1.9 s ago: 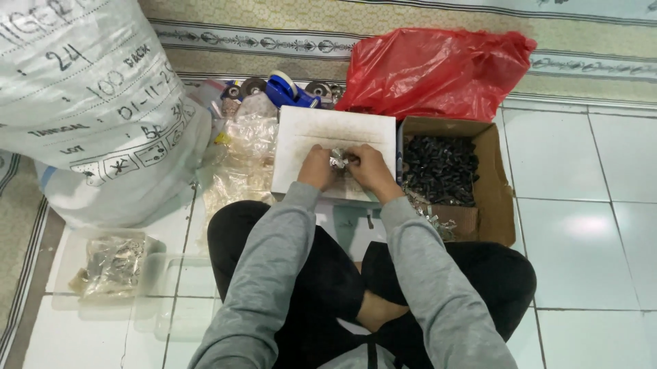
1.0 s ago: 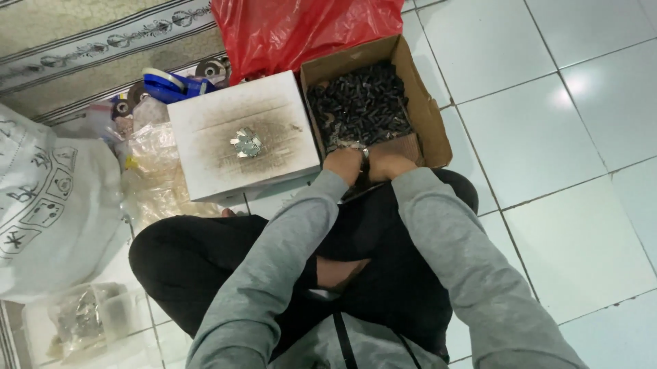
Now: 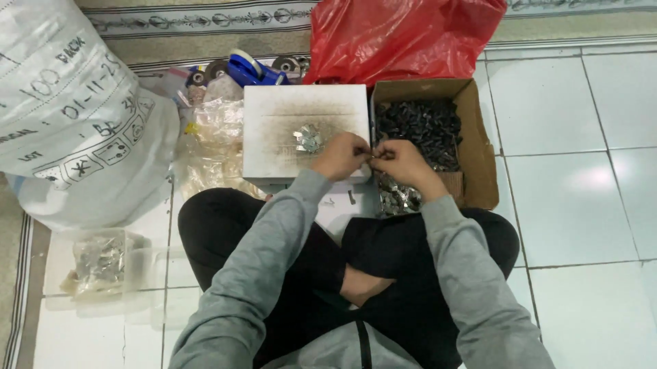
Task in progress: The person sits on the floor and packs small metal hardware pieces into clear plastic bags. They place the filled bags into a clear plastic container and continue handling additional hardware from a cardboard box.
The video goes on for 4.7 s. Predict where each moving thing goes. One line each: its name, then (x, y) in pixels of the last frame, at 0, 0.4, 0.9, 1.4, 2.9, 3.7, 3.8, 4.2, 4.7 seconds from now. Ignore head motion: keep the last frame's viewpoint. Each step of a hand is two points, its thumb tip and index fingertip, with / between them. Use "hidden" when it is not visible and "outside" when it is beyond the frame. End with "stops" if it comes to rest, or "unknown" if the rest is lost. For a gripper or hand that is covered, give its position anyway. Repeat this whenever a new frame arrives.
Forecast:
small clear plastic bag: hidden hidden hidden hidden (224, 127) (315, 192) (313, 194) (314, 186) (303, 162)
small metal piece: (371, 154) (312, 128) hidden hidden hidden hidden hidden hidden hidden
left hand: (365, 152)/(369, 151) (307, 133)/(309, 123) (295, 138)/(295, 134) (195, 173)/(181, 174) (218, 119)/(222, 116) (311, 200)/(311, 182) (308, 198)/(313, 184) (306, 186)/(309, 176) (313, 174)/(312, 136)
right hand: (369, 164)/(373, 158) (317, 140)/(319, 129) (315, 151)/(315, 123) (329, 149)/(323, 129) (322, 147)/(323, 130) (325, 191)/(322, 187) (317, 196)/(315, 188) (324, 178)/(324, 169) (326, 154)/(327, 149)

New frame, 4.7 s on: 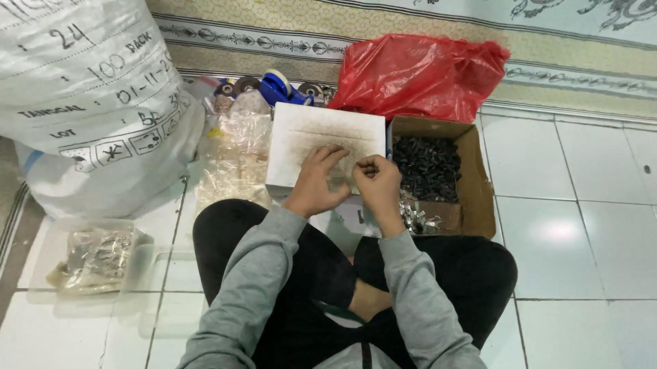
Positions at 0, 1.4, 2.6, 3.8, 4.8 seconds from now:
small clear plastic bag: (340, 172) (308, 145) (317, 149) (309, 141) (314, 145)
left hand: (348, 184)/(351, 151) (319, 153)/(308, 132) (323, 157)/(316, 136) (323, 144)/(309, 126) (325, 148)/(311, 129)
right hand: (356, 169)/(357, 165) (328, 159)/(327, 153) (333, 144)/(332, 140) (339, 170)/(352, 152) (340, 134)/(344, 131)

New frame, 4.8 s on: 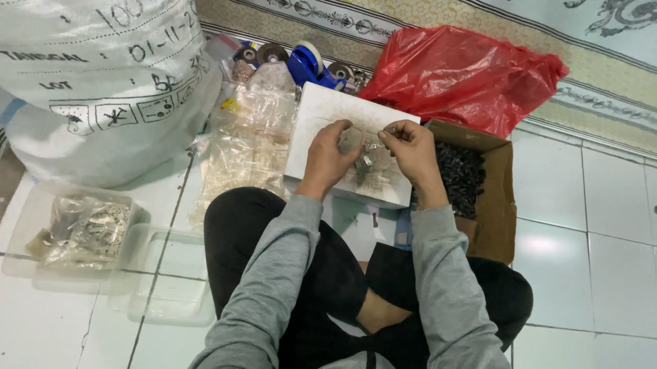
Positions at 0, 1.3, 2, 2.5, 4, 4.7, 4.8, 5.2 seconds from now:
small clear plastic bag: (350, 141) (343, 135) (348, 139) (340, 130) (345, 138) stops
left hand: (362, 147)/(349, 123) (356, 141)/(339, 120) (359, 146)/(347, 122) (355, 134)/(337, 113) (361, 144)/(345, 123) (358, 145)/(344, 124) stops
right hand: (381, 134)/(385, 131) (373, 145)/(367, 141) (363, 129)/(356, 117) (375, 124)/(374, 115) (352, 116)/(356, 109) (352, 114)/(358, 111) (353, 116)/(358, 114) (361, 120)/(365, 119)

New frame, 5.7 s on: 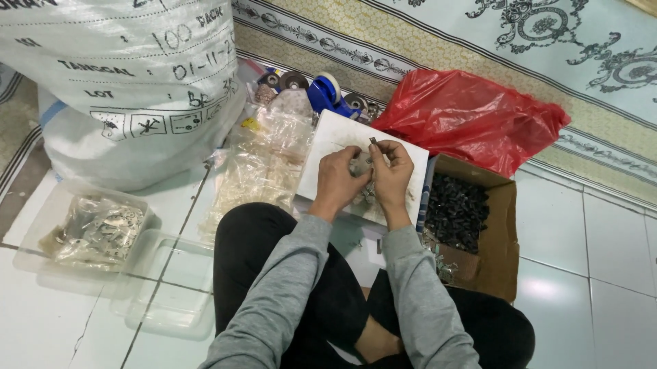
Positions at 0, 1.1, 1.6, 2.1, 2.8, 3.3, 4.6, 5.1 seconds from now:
small clear plastic bag: (360, 164) (346, 157) (358, 163) stops
bunch of shiny metal pieces: hidden (358, 180) (373, 186) (376, 188) (381, 189) (374, 191) (379, 187) (374, 177)
left hand: (372, 170)/(360, 151) (359, 158)/(344, 142) (372, 167)/(357, 150) stops
right hand: (372, 144)/(378, 142) (353, 175)/(352, 166) (371, 201)/(371, 181) (382, 175)/(379, 176) (374, 204)/(397, 185) (381, 192)/(383, 193) (362, 192)/(382, 184) (377, 181)/(375, 179)

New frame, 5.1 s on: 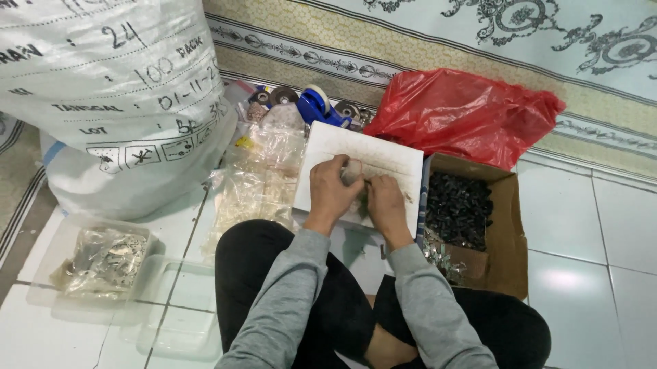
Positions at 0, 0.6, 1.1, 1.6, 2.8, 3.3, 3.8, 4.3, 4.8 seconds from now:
small clear plastic bag: (351, 174) (350, 175) (350, 173) (349, 174) (352, 176) (351, 178) (356, 181) (364, 186) (375, 194)
bunch of shiny metal pieces: (364, 185) (356, 172) (350, 176) (349, 177) (352, 179) (352, 180) (356, 184) (364, 192) (375, 198)
left hand: (363, 178)/(348, 160) (360, 180)/(348, 160) (361, 177)/(347, 157) (359, 178)/(347, 160) (361, 179)/(348, 161) (360, 182)/(350, 162) (358, 193)/(354, 158) (356, 175)/(360, 166) (374, 187)/(376, 180)
right hand: (370, 187)/(369, 186) (366, 156)/(365, 154) (381, 170)/(380, 163) (379, 206)/(381, 202) (370, 194)/(371, 189) (361, 169)/(360, 159) (360, 180)/(362, 171) (373, 182)/(371, 176) (383, 186)/(384, 183)

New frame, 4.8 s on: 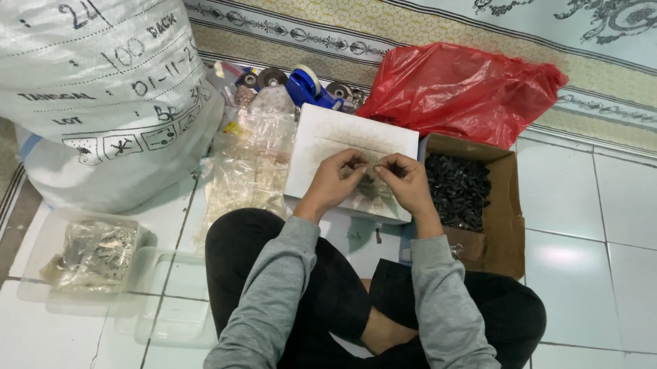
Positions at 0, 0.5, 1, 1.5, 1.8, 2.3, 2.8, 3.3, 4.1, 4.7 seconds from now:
small clear plastic bag: (368, 176) (364, 173) (353, 181) (351, 183) (349, 181) (356, 187) (351, 187) (356, 192) (169, 287) (181, 299)
bunch of shiny metal pieces: (368, 181) (364, 178) (352, 181) (349, 183) (348, 181) (356, 187) (351, 187) (356, 192) (171, 286) (181, 299)
left hand: (365, 169)/(368, 162) (356, 156)/(360, 150) (329, 180)/(331, 176) (332, 180)/(332, 176) (332, 180)/(331, 173) (341, 185)/(339, 180) (343, 189)/(337, 177) (349, 198)/(344, 185) (164, 296)/(156, 285) (182, 307)/(171, 289)
right hand: (375, 168)/(377, 165) (377, 162)/(373, 162) (347, 200)/(349, 173) (345, 201)/(351, 171) (348, 195)/(355, 169) (359, 181)/(369, 175) (361, 181)/(369, 175) (358, 188)/(369, 177) (173, 293)/(165, 282) (348, 266)/(355, 257)

